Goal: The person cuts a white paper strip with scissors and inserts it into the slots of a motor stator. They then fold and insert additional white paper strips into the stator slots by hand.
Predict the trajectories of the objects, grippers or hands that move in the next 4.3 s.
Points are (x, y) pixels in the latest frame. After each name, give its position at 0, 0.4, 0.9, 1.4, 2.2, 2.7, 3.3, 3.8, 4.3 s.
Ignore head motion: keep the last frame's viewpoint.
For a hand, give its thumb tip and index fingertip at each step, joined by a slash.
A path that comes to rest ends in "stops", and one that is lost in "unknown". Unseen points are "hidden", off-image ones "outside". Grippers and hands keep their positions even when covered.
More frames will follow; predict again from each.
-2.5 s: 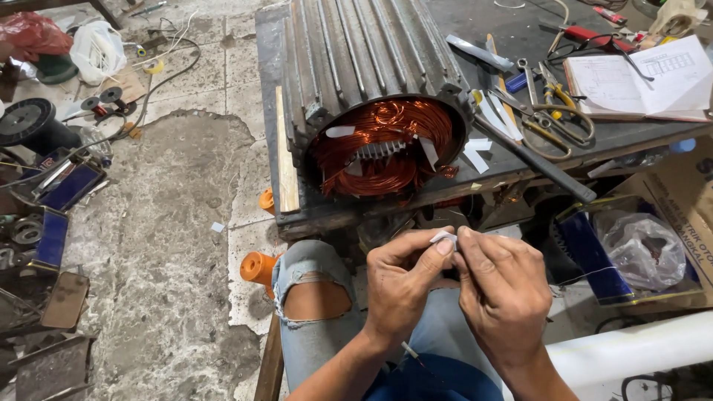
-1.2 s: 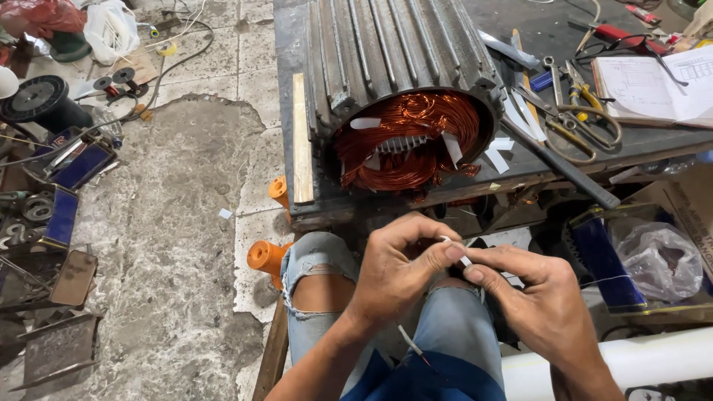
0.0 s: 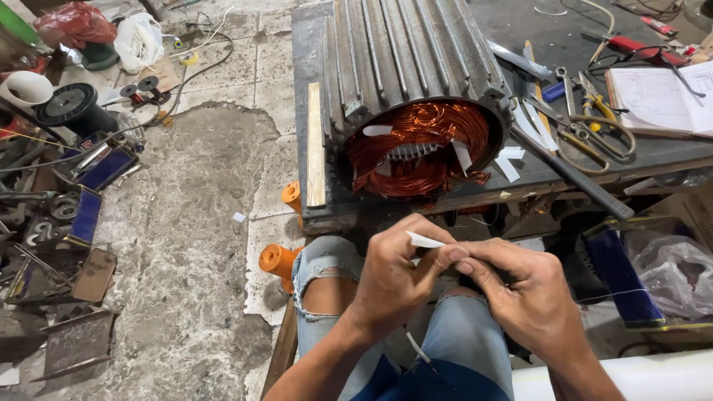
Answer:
white paper strip: (429, 243) (416, 245) (404, 239) (444, 236) (419, 284) (401, 270) (394, 263) (387, 268) (391, 259)
left hand: (461, 248)/(453, 251) (459, 257)/(448, 255) (452, 251)/(441, 243) (449, 245)/(448, 207) (434, 295)/(424, 285) (431, 290)/(430, 271) (435, 287)/(432, 268) (435, 292)/(431, 271) (427, 281)/(426, 266)
right hand: (461, 265)/(449, 251) (453, 264)/(445, 253) (459, 262)/(447, 246) (456, 255)/(455, 233) (432, 296)/(437, 286) (440, 279)/(441, 270) (432, 276)/(441, 269) (430, 277)/(435, 269) (419, 279)/(431, 267)

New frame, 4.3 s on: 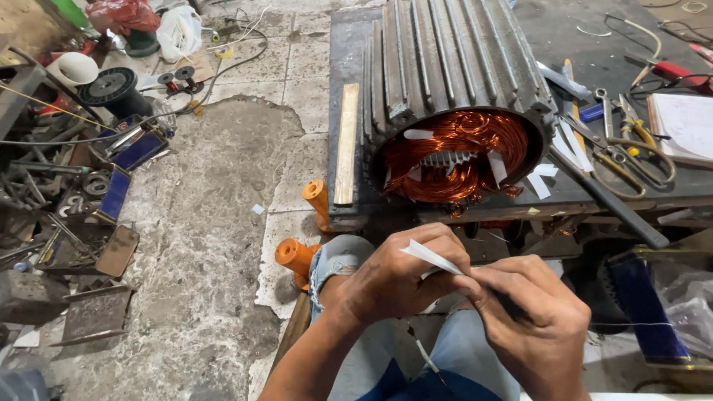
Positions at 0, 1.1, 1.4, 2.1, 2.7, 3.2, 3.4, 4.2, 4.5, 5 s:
white paper strip: (435, 258) (453, 260) (476, 269) (491, 255) (596, 134) stops
white paper strip: (538, 185) (538, 185) (538, 185) (538, 185) (538, 185) (588, 147) (504, 241) (501, 252) (496, 256) (487, 263)
left hand: (467, 284)/(463, 271) (426, 251)/(424, 230) (465, 279)/(460, 262) (469, 247)/(459, 224) (457, 244)/(457, 230) (466, 240)/(468, 229) (496, 240)/(497, 209) (512, 270)/(514, 222) (502, 263)/(504, 236) (493, 258)/(495, 250)
right hand: (453, 283)/(466, 273) (465, 295)/(470, 289) (469, 285)/(467, 270) (493, 274)/(490, 254) (556, 148)/(559, 143) (588, 177)/(588, 170) (524, 265)/(522, 262) (507, 265)/(512, 252) (492, 269)/(500, 252) (484, 276)/(481, 262)

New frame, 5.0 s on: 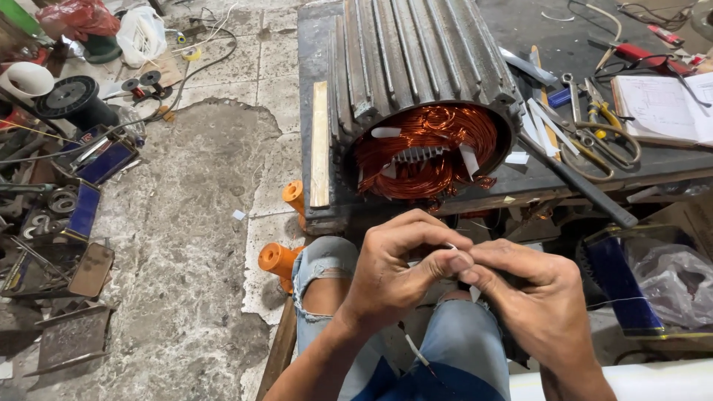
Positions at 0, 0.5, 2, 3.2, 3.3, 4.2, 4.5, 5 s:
white paper strip: (461, 261) (451, 249) (425, 233) (420, 243) (418, 240) (461, 262) (459, 275) (463, 276)
left hand: (465, 258)/(467, 249) (470, 258)/(463, 252) (460, 249)/(453, 246) (466, 257)/(457, 258) (467, 255)/(459, 257) (458, 273)/(465, 239) (457, 286)/(463, 262) (459, 280)/(456, 270)
right hand: (459, 274)/(456, 260) (454, 267)/(448, 255) (454, 261)/(450, 248) (459, 273)/(450, 261) (460, 269)/(455, 259) (461, 278)/(469, 256) (456, 289)/(467, 273) (458, 281)/(462, 268)

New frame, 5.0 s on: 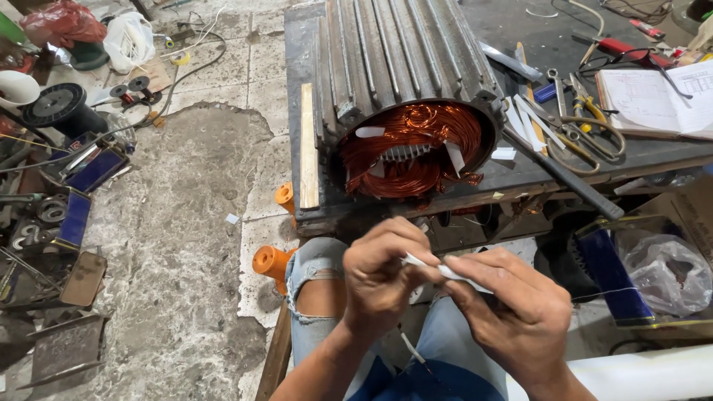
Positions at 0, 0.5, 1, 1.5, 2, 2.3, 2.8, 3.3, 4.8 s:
white paper strip: (447, 272) (441, 266) (425, 264) (410, 267) (413, 264) (413, 257) (527, 114) (531, 121) hidden
white paper strip: (504, 154) (504, 154) (504, 154) (504, 154) (504, 154) (504, 154) (504, 154) hidden (580, 109)
left hand: (442, 276)/(440, 266) (445, 278)/(443, 264) (452, 278)/(444, 264) (448, 281)/(443, 268) (448, 280)/(441, 269) (447, 279)/(438, 272) (443, 269)/(449, 254) (445, 275)/(452, 265) (444, 270)/(453, 258)
right hand: (444, 277)/(447, 264) (444, 280)/(452, 263) (448, 275)/(454, 260) (443, 276)/(445, 264) (441, 272)/(446, 271) (431, 277)/(448, 284) (530, 142)/(550, 129) (508, 157)/(504, 158) (579, 159)/(571, 167)

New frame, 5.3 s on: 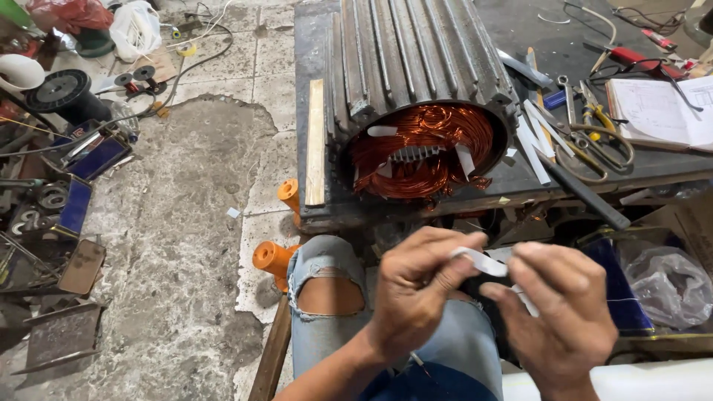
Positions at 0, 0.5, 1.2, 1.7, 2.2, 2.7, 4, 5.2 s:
white paper strip: (486, 263) (469, 260) (453, 268) (449, 265) (446, 250) (446, 255) (453, 250) (424, 285)
left hand: (469, 258)/(477, 237) (479, 277)/(479, 237) (470, 269)/(468, 276) (470, 268)/(466, 271) (476, 265)/(468, 266) (483, 276)/(471, 265) (449, 251)/(446, 225) (462, 303)/(454, 283)
right hand: (490, 280)/(510, 260) (480, 270)/(483, 257) (465, 286)/(461, 274) (468, 291)/(458, 271) (471, 283)/(465, 271) (474, 286)/(469, 276) (466, 268)/(472, 244) (460, 290)/(459, 282)

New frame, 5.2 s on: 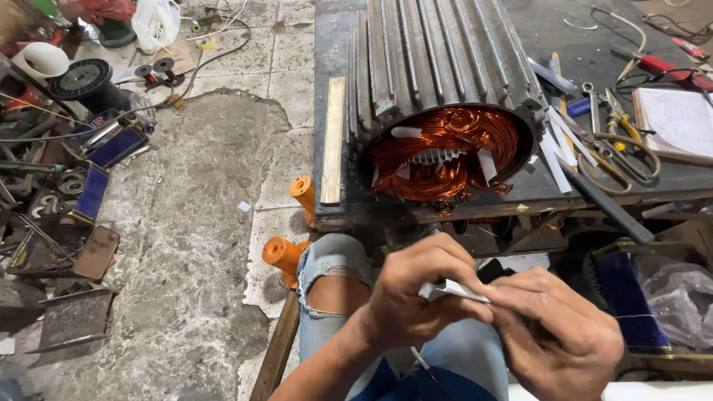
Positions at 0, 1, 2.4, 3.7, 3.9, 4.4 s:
white paper strip: (457, 290) (439, 286) (441, 277) (591, 136) (571, 129) (568, 121)
white paper strip: (556, 168) (556, 168) (556, 168) (556, 168) (556, 168) (557, 153)
left hand: (486, 309)/(477, 288) (480, 309)/(472, 289) (428, 274)/(435, 252) (453, 260)/(451, 220) (461, 256)/(461, 233) (454, 250)/(459, 234)
right hand: (481, 295)/(481, 287) (466, 303)/(476, 287) (450, 301)/(460, 297) (593, 167)/(602, 159) (551, 153)/(573, 131) (566, 163)/(563, 156)

